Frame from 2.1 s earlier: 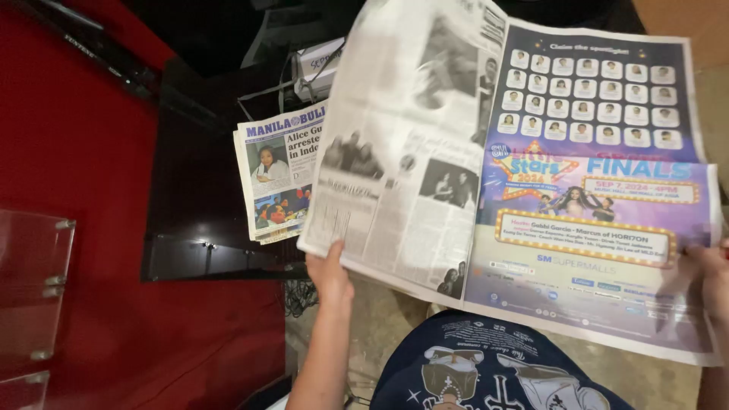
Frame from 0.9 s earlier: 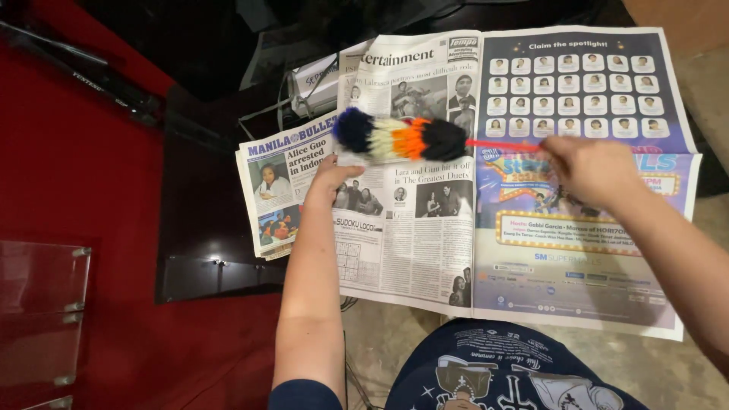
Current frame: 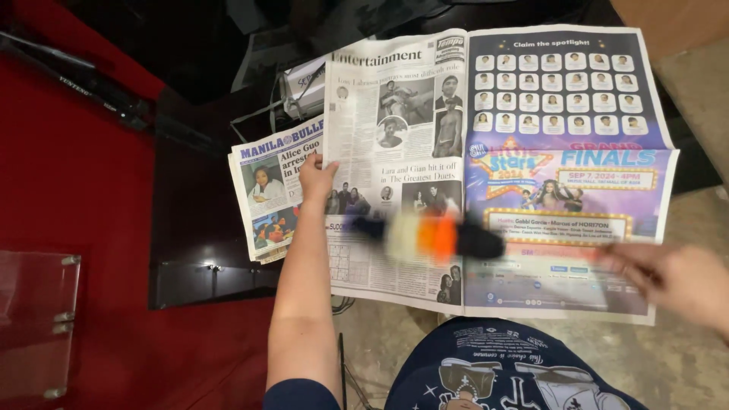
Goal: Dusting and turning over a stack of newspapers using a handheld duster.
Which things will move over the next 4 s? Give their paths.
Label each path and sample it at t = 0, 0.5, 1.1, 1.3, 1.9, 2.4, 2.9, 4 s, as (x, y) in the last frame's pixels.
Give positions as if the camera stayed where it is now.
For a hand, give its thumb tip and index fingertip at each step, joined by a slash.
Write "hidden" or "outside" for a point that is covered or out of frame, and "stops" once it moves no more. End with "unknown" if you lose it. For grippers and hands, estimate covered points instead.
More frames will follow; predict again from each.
multicolored yarn duster with red handle: (458, 238) (465, 88) (686, 76) (605, 102) (568, 246) outside (699, 98) (627, 111)
left hand: (335, 166)/(327, 161) (328, 172)/(315, 164) (527, 295)/(528, 293) (529, 296)/(531, 292) (529, 297)/(527, 296) (498, 274)/(493, 270) (484, 276)/(487, 268) (552, 304)/(556, 305)
right hand: (612, 272)/(604, 254) (568, 134)/(573, 137) (714, 191)/(708, 194) (679, 234)/(680, 237) (689, 337)/(690, 333) outside/(705, 282) (696, 218)/(660, 226) (679, 230)/(675, 241)

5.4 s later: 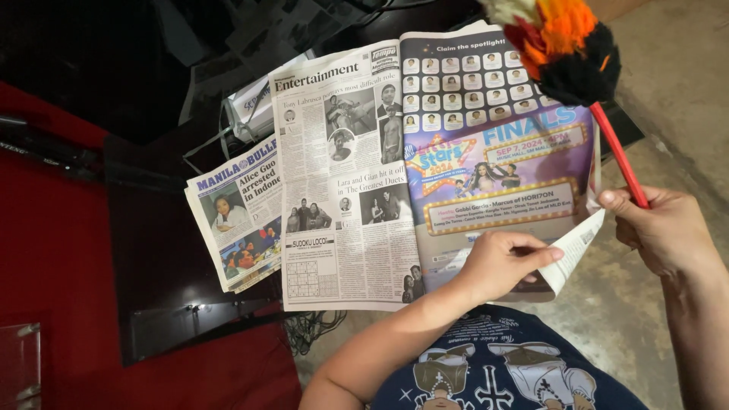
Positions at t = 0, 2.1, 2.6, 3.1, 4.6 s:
multicolored yarn duster with red handle: (575, 71) hidden (339, 169) (376, 149) (539, 199)
Manila Bulletin newspaper with 'Inflation declines' headline: (416, 173) (431, 168) (424, 169) (427, 167) (410, 161)
left hand: (553, 258)/(553, 256) (295, 254)/(292, 262) (308, 260)/(292, 258) (310, 261)/(296, 259) (492, 272)/(494, 266)

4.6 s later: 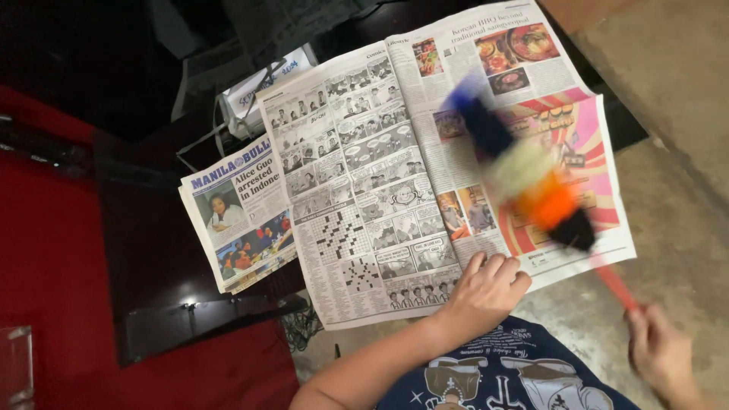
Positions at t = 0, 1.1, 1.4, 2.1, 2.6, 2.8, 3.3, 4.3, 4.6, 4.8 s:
multicolored yarn duster with red handle: (552, 207) (439, 154) (409, 159) (399, 116) (411, 98) (389, 167) (450, 124) (537, 64) (612, 41) (589, 46)
Manila Bulletin newspaper with 'Inflation declines' headline: (431, 169) (355, 198) (350, 195) (357, 199) (356, 219) (360, 216) (324, 209) (346, 178) (332, 133) (404, 130)
left hand: (516, 284)/(519, 279) (394, 317)/(388, 301) (386, 323)/(391, 323) (378, 319)/(379, 312) (343, 342)/(339, 333) (322, 336)/(318, 320) (265, 282)/(263, 272) (390, 203)/(390, 190) (242, 154)/(232, 149) (310, 214)/(306, 216)
right hand: (639, 314)/(635, 315) (526, 240)/(525, 255) (515, 222)/(523, 224) (489, 163)/(501, 162) (495, 146)/(508, 150) (504, 202)/(512, 205) (551, 182)/(558, 190) (625, 178)/(610, 192) (664, 179)/(640, 190) (643, 193)/(621, 197)

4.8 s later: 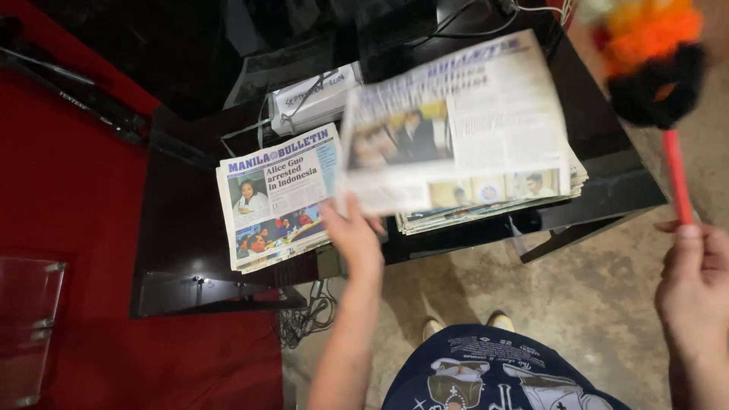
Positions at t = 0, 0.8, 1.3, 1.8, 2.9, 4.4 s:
multicolored yarn duster with red handle: (654, 77) (633, 108) (701, 81) (560, 138) (566, 126) (564, 140)
Manila Bulletin newspaper with 'Inflation declines' headline: (456, 131) (455, 154) (487, 144) (479, 156) (302, 187) (293, 187)
Manila Bulletin newspaper with 'Alice Guo to stay at Camp Crame' headline: (572, 171) (572, 171) (572, 171) (572, 171) (572, 171) (493, 141)
left hand: (351, 196)/(346, 198) (387, 210)/(386, 204) (404, 198)/(406, 190) (412, 218)/(417, 206) (246, 241)/(243, 240) (401, 111)/(397, 96)
right hand: (687, 228)/(662, 230) (683, 235)/(667, 239) (716, 238)/(683, 235) (631, 242)/(636, 244) (629, 233)/(618, 238) (610, 251)/(604, 255)

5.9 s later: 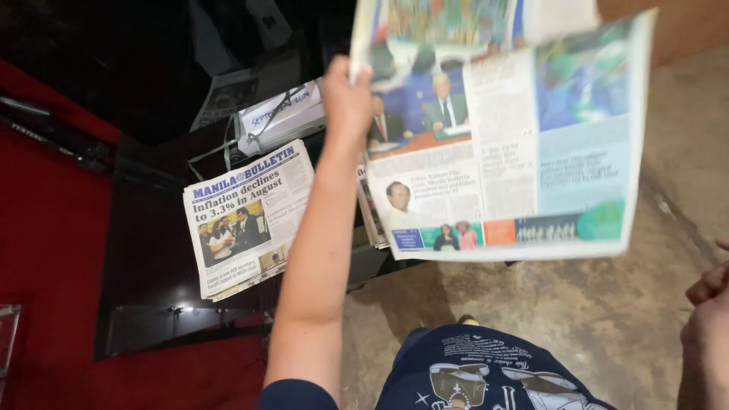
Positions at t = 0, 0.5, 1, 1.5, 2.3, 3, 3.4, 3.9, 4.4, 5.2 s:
multicolored yarn duster with red handle: hidden (453, 153) (418, 120) (457, 182) (533, 275) (472, 180) (479, 108) (632, 115) (625, 128) (680, 105)
Manila Bulletin newspaper with 'Alice Guo to stay at Camp Crame' headline: (496, 114) (480, 160) (480, 153) (477, 153) (478, 152) (483, 152) (480, 155) (477, 151) (487, 154) (494, 169)
left hand: (366, 73)/(366, 73) (400, 139)/(382, 131) (399, 144)/(383, 143) (394, 147)/(387, 143) (408, 139)/(397, 134) (407, 141)/(392, 126) (406, 141)/(396, 139) (403, 139)/(392, 138) (412, 132)/(399, 132) (557, 275)/(564, 257)
right hand: outside/(726, 246) (531, 245)/(525, 209) (484, 185)/(482, 158) (546, 280)/(540, 243) (575, 372)/(580, 362) (554, 274)/(561, 272) (537, 198)/(547, 198) (615, 220)/(614, 234) (572, 241)/(599, 248) (603, 239)/(635, 245)

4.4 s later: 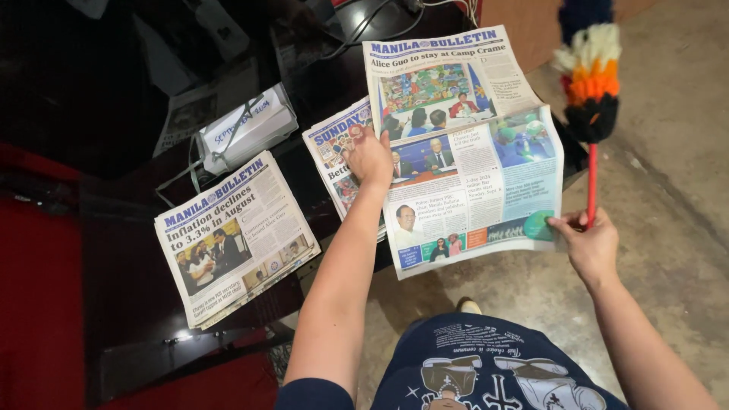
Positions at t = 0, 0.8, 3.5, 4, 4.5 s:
multicolored yarn duster with red handle: (591, 105) (640, 78) hidden hidden (437, 154)
Manila Bulletin newspaper with 'Alice Guo to stay at Camp Crame' headline: (461, 146) (469, 162) (449, 157) (439, 159) (444, 165)
left hand: (384, 133)/(372, 135) (541, 263)/(546, 244) (275, 251)/(277, 248) (282, 261)/(279, 257) (291, 264)/(288, 264)
right hand: (555, 223)/(582, 227) (583, 219)/(614, 222) (647, 200)/(638, 215) (633, 195)/(628, 204) (569, 213)/(558, 203)

